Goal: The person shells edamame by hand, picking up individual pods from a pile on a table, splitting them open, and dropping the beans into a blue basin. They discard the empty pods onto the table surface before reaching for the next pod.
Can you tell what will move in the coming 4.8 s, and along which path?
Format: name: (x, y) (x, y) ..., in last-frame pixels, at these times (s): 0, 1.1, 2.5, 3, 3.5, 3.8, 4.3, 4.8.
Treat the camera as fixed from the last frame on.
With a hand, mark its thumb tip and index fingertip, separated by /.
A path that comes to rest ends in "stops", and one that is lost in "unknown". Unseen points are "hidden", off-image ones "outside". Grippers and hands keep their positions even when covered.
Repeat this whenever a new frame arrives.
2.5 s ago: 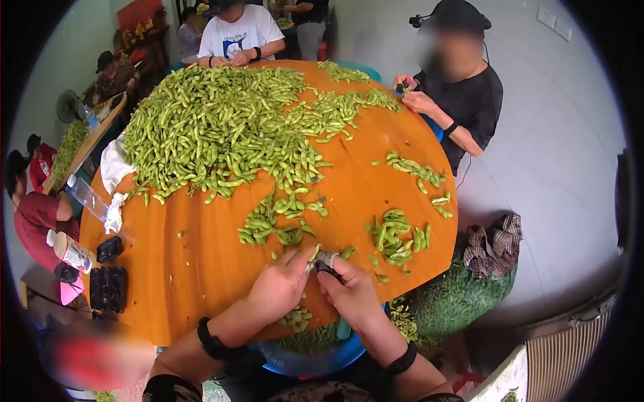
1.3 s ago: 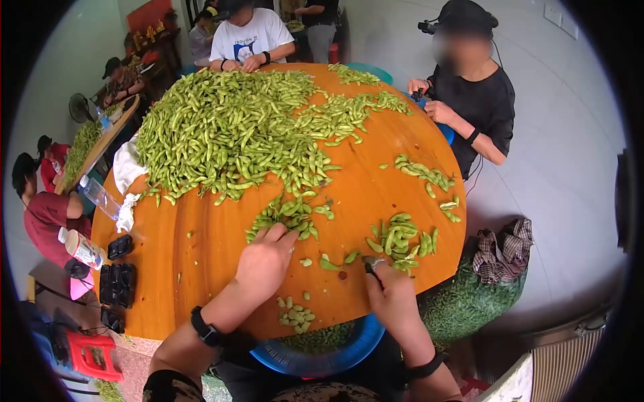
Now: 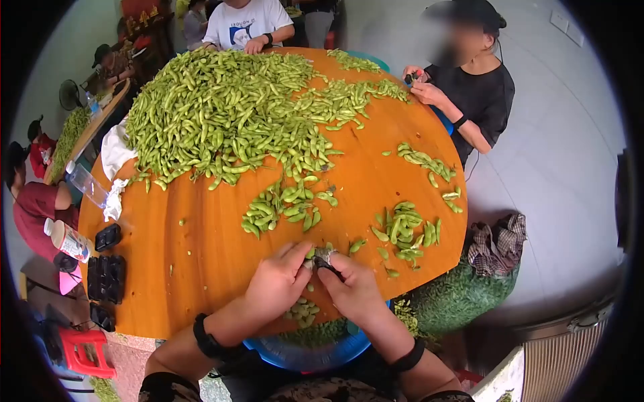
small knife with teal handle: (335, 277) (337, 289) (352, 304) (393, 256) (371, 272) (385, 253) (349, 297) (378, 278)
green edamame pod: (311, 254) (316, 259) (328, 275) hidden hidden hidden hidden hidden
left hand: (306, 265)/(309, 247) (307, 260)/(313, 249) (317, 280)/(324, 277) (274, 233)/(268, 229) (307, 258)/(317, 243) (301, 285)/(312, 271) (296, 290)/(311, 271) (308, 299)/(318, 288)
right hand: (320, 272)/(316, 262) (319, 270)/(310, 261) (339, 273)/(343, 279) (383, 254)/(381, 245) (348, 267)/(352, 259) (381, 257)/(384, 249) (341, 294)/(342, 287) (365, 279)/(364, 267)

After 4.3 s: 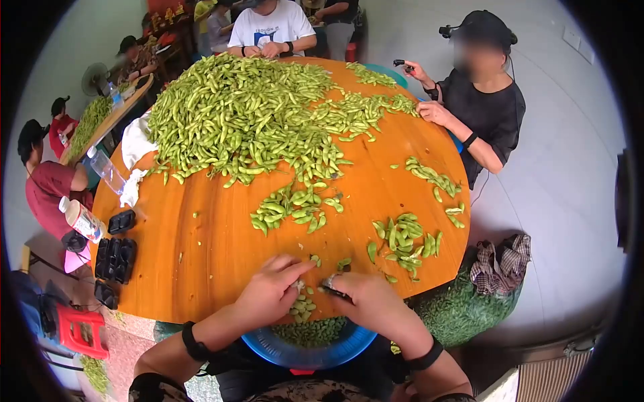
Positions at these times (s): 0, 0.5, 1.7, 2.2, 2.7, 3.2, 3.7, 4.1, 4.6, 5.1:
small knife with teal handle: (344, 296) (374, 282) (368, 288) (370, 287) (379, 276) (364, 291) (356, 294) stops
handful of shelled beans: (303, 306) (308, 310) (320, 306) hidden hidden hidden hidden hidden hidden hidden
left hand: (296, 285)/(311, 268) (306, 295)/(317, 286) (311, 311)/(322, 294) (309, 278)/(315, 256) (325, 230)/(323, 222) (333, 261)/(345, 251) (328, 255)/(338, 252) (333, 256)/(340, 251) (328, 256)/(337, 251) (326, 259)/(330, 249)
right hand: (337, 293)/(338, 286) (361, 282)/(361, 271) (359, 285)/(366, 277) (362, 286)/(369, 279) (375, 281)/(376, 269) (352, 279)/(348, 280) (344, 272)/(336, 267) (348, 270)/(342, 268) (347, 269)/(342, 262) (342, 272)/(338, 268)

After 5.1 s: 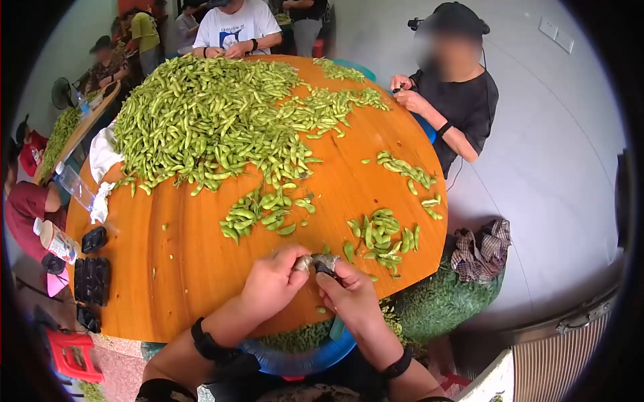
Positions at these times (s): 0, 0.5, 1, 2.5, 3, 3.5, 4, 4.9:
small knife with teal handle: (334, 294) (375, 267) (433, 260) (409, 293) (324, 280) (326, 288) (324, 288) (323, 306)
green edamame pod: (311, 261) (353, 253) hidden hidden hidden hidden hidden hidden
green edamame pod: hidden hidden hidden hidden (288, 245) (298, 253) stops
left hand: (302, 264)/(305, 253) (299, 280)/(307, 275) (310, 243)/(312, 231) (237, 233)/(245, 214) (282, 246)/(293, 236) (288, 269)/(301, 241) (285, 265)/(299, 234) (289, 263)/(308, 245)
right hand: (319, 277)/(315, 273) (365, 270)/(363, 262) (426, 257)/(429, 254) (406, 293)/(405, 286) (304, 270)/(305, 273) (308, 268)/(302, 262) (307, 270)/(302, 269) (313, 267)/(307, 267)

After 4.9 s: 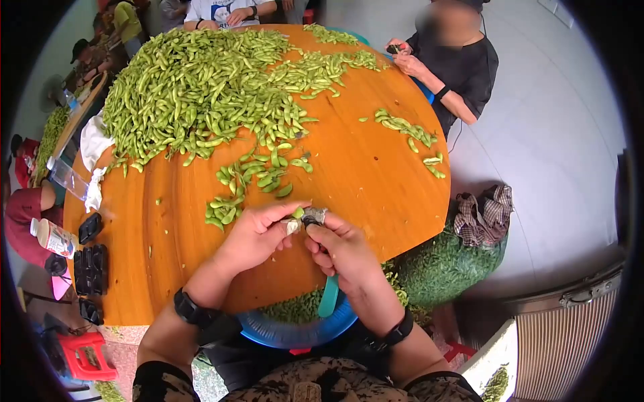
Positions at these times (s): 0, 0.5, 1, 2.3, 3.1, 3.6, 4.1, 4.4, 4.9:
small knife with teal handle: (326, 269) (332, 262) (326, 259) (312, 238) (329, 233) (329, 244) (324, 243) (323, 244) (324, 251)
green edamame pod: (299, 213) (297, 212) (299, 216) (382, 180) stops
left hand: (288, 225)/(307, 205) (288, 210)/(304, 205) (284, 224)/(299, 214) (266, 236)/(266, 221) (236, 201)/(243, 192) (287, 221)/(294, 202) (278, 229)/(288, 198) (278, 233)/(289, 199) (281, 228)/(288, 198)
right hand: (313, 228)/(307, 227) (311, 227)/(301, 230) (309, 231)/(303, 226) (303, 234)/(299, 226) (318, 233)/(317, 226) (305, 227)/(297, 223) (302, 233)/(303, 232) (302, 235)/(302, 233) (299, 223)/(291, 219)

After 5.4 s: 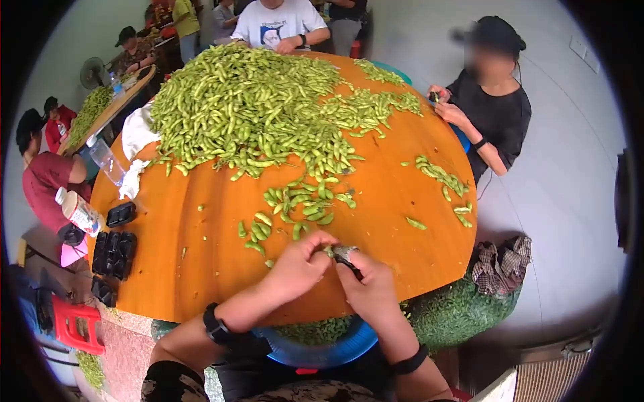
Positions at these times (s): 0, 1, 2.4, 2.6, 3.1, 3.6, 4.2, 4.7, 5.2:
small knife with teal handle: (355, 273) (363, 278) (366, 286) (361, 284) (359, 290) (361, 291) (360, 290) (356, 293) (351, 293)
green edamame pod: (329, 250) (376, 243) stops
green edamame pod: hidden (329, 245) (334, 251) (333, 249) (333, 252) (333, 251) (342, 243) (341, 244) (335, 244)
right hand: (340, 269)/(336, 259) (345, 262)/(343, 265) (348, 262)/(341, 258) (346, 268)/(338, 265) (344, 265)/(338, 262) (350, 261)/(343, 259) (349, 265)/(341, 264) (347, 259)/(341, 256) (341, 261)/(336, 259)

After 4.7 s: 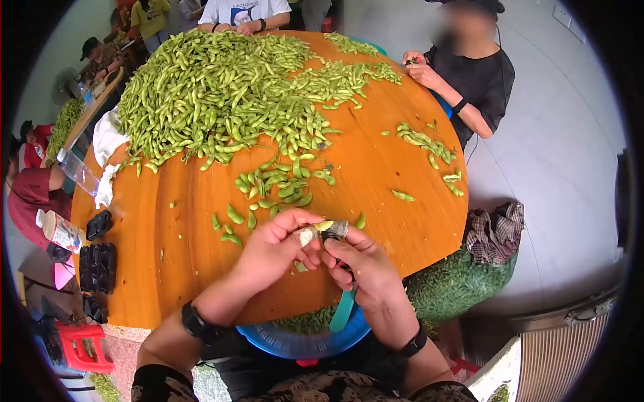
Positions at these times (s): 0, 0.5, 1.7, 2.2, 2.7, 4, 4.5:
small knife with teal handle: (344, 279) (338, 280) (378, 253) (359, 281) (354, 280) (349, 273) (341, 278)
green edamame pod: (323, 226) (317, 226) (385, 213) stops
green edamame pod: hidden hidden hidden (324, 246) (326, 243) (317, 228) (324, 236)
left hand: (312, 238)/(321, 224) (301, 241)/(310, 225) (228, 224)/(233, 216) (307, 258)/(328, 229) (314, 260)/(328, 228) (291, 229)/(308, 219) (302, 244)/(328, 221)
right hand: (330, 242)/(322, 240) (324, 245)/(318, 243) (368, 252)/(364, 244) (337, 263)/(336, 272) (333, 257)/(326, 253) (335, 241)/(330, 234) (316, 247)/(318, 246)

